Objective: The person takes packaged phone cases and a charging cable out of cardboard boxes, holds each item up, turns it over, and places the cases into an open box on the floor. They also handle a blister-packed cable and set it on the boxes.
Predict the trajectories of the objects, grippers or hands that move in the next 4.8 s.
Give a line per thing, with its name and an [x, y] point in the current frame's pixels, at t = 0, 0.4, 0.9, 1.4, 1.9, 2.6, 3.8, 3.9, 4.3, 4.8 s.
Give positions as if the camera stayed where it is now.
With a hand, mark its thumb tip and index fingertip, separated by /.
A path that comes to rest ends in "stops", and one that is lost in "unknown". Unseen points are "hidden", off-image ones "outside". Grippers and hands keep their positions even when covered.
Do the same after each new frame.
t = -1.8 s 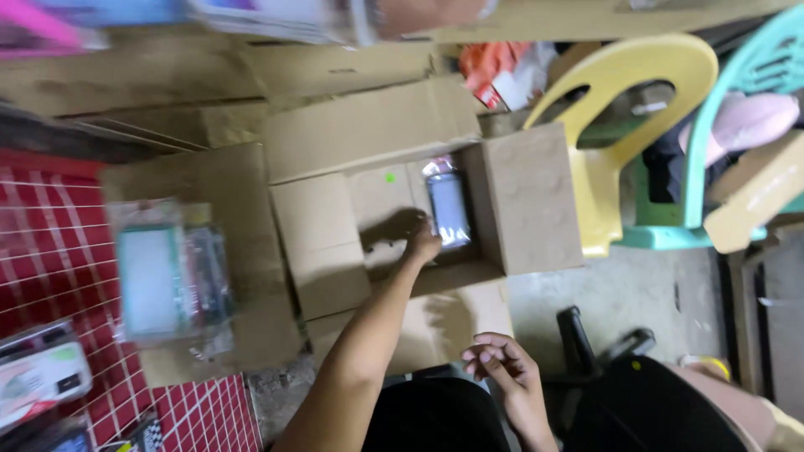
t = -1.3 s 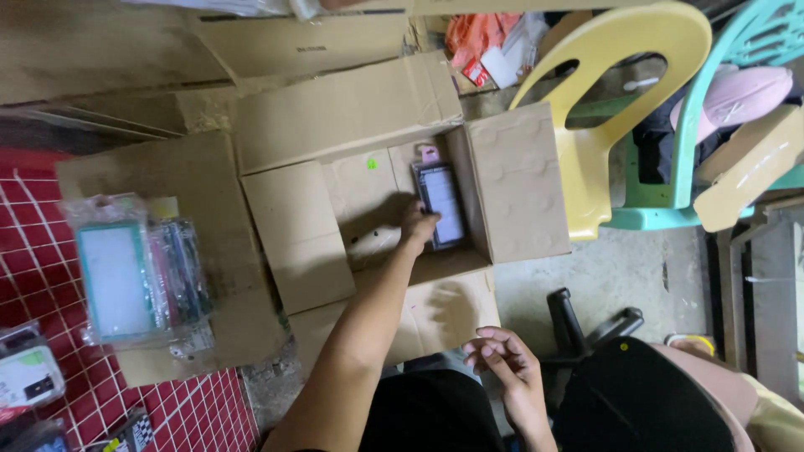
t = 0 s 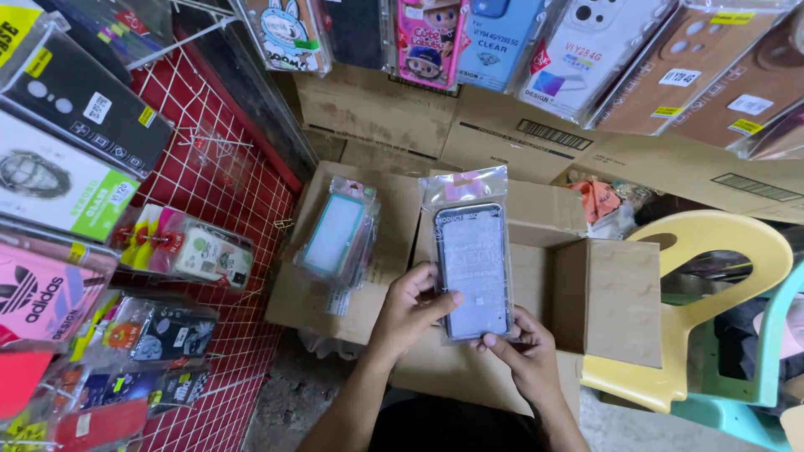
black-framed packaged phone case: [474, 270] [486, 273] [451, 273] [374, 258] [406, 265] [413, 290] [345, 225] [345, 227] [349, 238] [352, 240]
left hand: [458, 297]/[456, 282] [466, 315]/[462, 283] [432, 294]/[438, 266] [390, 276]/[416, 289] [412, 279]/[436, 296] [379, 293]/[389, 297] [331, 254]/[319, 226] [333, 255]/[316, 223] [337, 231]/[332, 233] [348, 242]/[353, 248]
right hand: [487, 337]/[488, 309] [487, 326]/[492, 319] [477, 343]/[473, 323] [491, 328]/[485, 316] [486, 333]/[478, 318] [412, 356]/[443, 276] [348, 257]/[367, 229] [351, 256]/[370, 231] [378, 255]/[387, 248] [382, 239]/[374, 247]

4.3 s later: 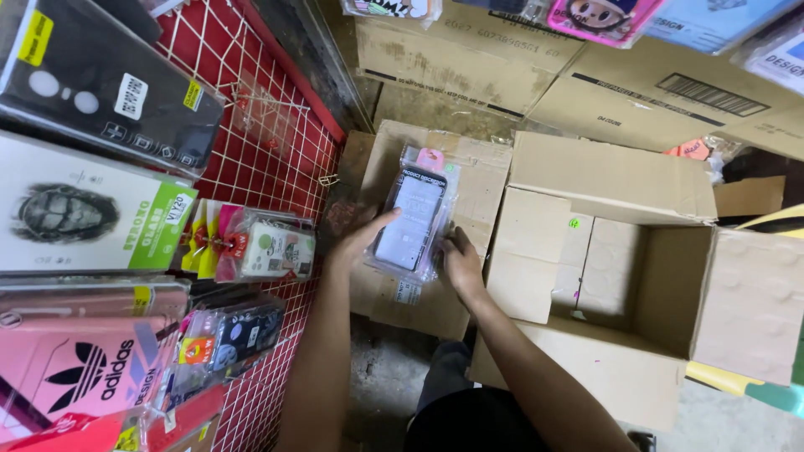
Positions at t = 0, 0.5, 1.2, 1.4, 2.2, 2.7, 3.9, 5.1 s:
black-framed packaged phone case: [411, 218] [419, 225] [429, 251] [470, 264] outside outside outside [701, 243]
left hand: [398, 212]/[386, 207] [411, 225]/[412, 227] [417, 241]/[427, 242] [443, 249]/[449, 241] [649, 290]/[636, 263] [653, 281]/[637, 264] [638, 270]/[620, 255] [576, 254]/[563, 240]
right hand: [443, 238]/[450, 227] [454, 225]/[438, 229] [458, 232]/[439, 244] [480, 241]/[463, 246] [694, 298]/[654, 292] [704, 284]/[684, 282] [694, 341]/[690, 324] [692, 349]/[687, 334]

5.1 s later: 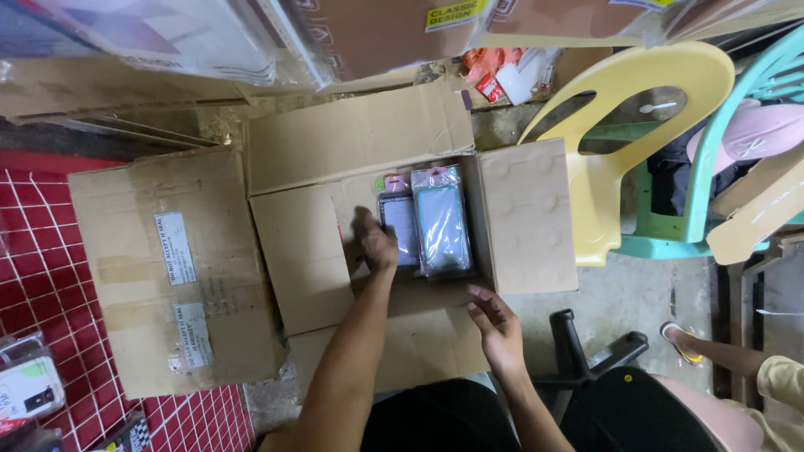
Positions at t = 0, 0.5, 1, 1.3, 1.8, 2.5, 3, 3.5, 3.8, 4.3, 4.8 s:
teal-edged packaged phone case: [441, 229] [441, 232] [361, 227] [367, 230] [356, 229] [360, 238] [360, 238] [360, 238] [360, 238] hidden hidden
white translucent packaged phone case: hidden hidden [445, 231] [445, 231] [445, 231] [448, 236] [387, 233] [398, 234] stops
pink-edged packaged phone case: hidden hidden hidden hidden hidden hidden [444, 235] [444, 235] [443, 239] [378, 234] [356, 220]
left hand: [389, 223]/[370, 215] [424, 232]/[410, 224] [352, 234]/[341, 225] [355, 230]/[333, 222] [377, 239]/[351, 218] [433, 229]/[416, 226] [368, 224]/[364, 216] [386, 228]/[371, 217] [429, 233]/[415, 232] [359, 227]/[357, 220] [356, 232]/[330, 224]

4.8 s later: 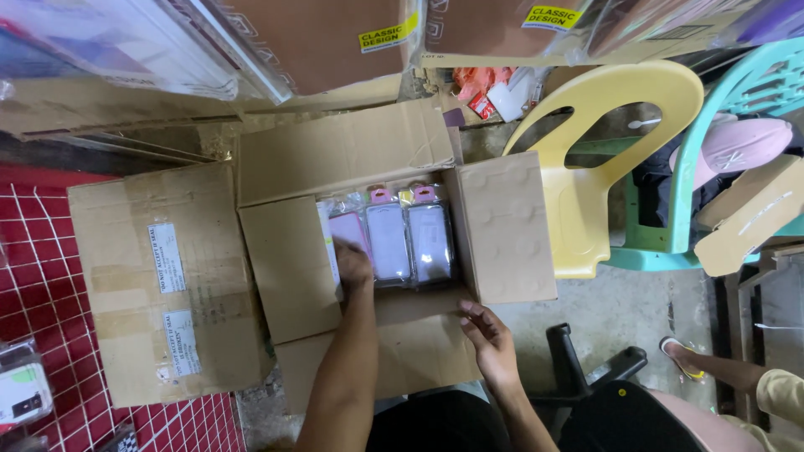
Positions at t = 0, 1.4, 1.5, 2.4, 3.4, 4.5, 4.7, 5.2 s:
gray clear packaged phone case: [430, 241] [430, 241] [430, 241] [424, 246] [388, 234] [369, 296] stops
open cardboard box: [378, 250] [378, 250] [378, 250] [378, 250] [378, 250] [367, 287] [370, 286] [379, 276]
left hand: [350, 246]/[326, 238] [351, 230]/[344, 227] [351, 231]/[347, 227] [409, 245]/[403, 244] [407, 253]/[406, 233] [251, 322]/[227, 287] [253, 316]/[221, 286] [257, 311]/[226, 282]
right hand: [467, 322]/[464, 305] [464, 320]/[461, 303] [464, 320]/[462, 303] [464, 320]/[461, 303] [462, 321]/[459, 305] [411, 331]/[405, 313] [392, 341]/[392, 317] [388, 360]/[385, 335]

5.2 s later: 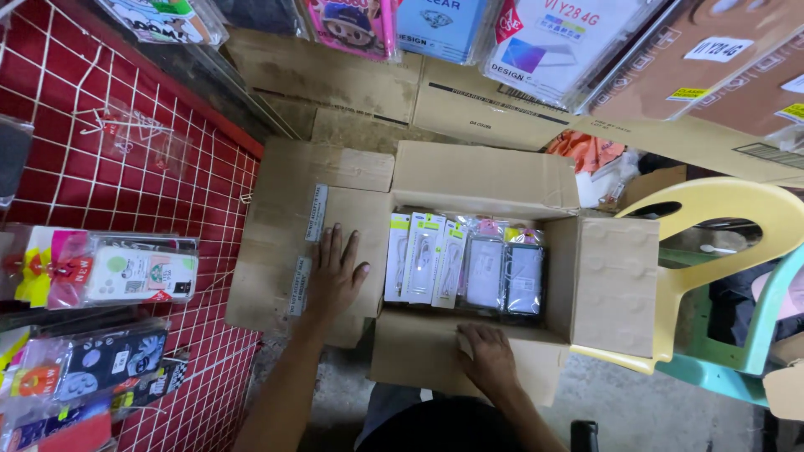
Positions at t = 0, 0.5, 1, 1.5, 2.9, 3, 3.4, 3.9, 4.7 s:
open cardboard box: [477, 271] [499, 275] [524, 283] [539, 284] [506, 273] stops
white blister-packed charging cable: [422, 257] [422, 257] [422, 257] [422, 257] [422, 257] [422, 257] [440, 250] [437, 247] [439, 318]
left hand: [367, 267]/[354, 233] [385, 268]/[373, 232] [411, 269]/[400, 234] [437, 271]/[419, 239] [430, 280]/[422, 259] [433, 282]/[418, 261] [438, 273]/[416, 255] [437, 270]/[419, 255] [459, 362]/[405, 300]
right hand: [459, 352]/[462, 328] [473, 345]/[476, 334] [494, 346]/[500, 337] [508, 349]/[514, 343] [462, 336]/[468, 314] [461, 324]/[469, 306] [450, 307]/[458, 285] [467, 277]/[459, 266] [483, 298]/[466, 264]

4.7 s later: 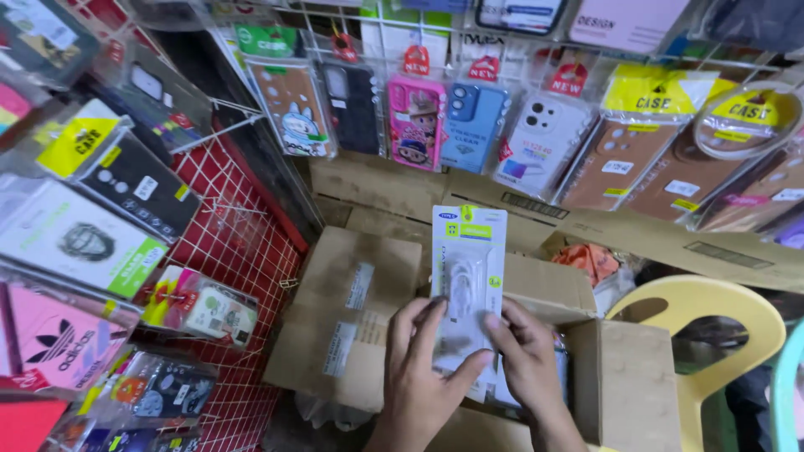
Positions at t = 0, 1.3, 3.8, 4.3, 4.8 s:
white blister-packed charging cable: [466, 289] [141, 375] outside outside hidden
left hand: [477, 345]/[444, 299] [296, 360]/[265, 340] outside outside [352, 301]/[349, 281]
right hand: [491, 322]/[479, 301] [363, 315]/[350, 305] unknown

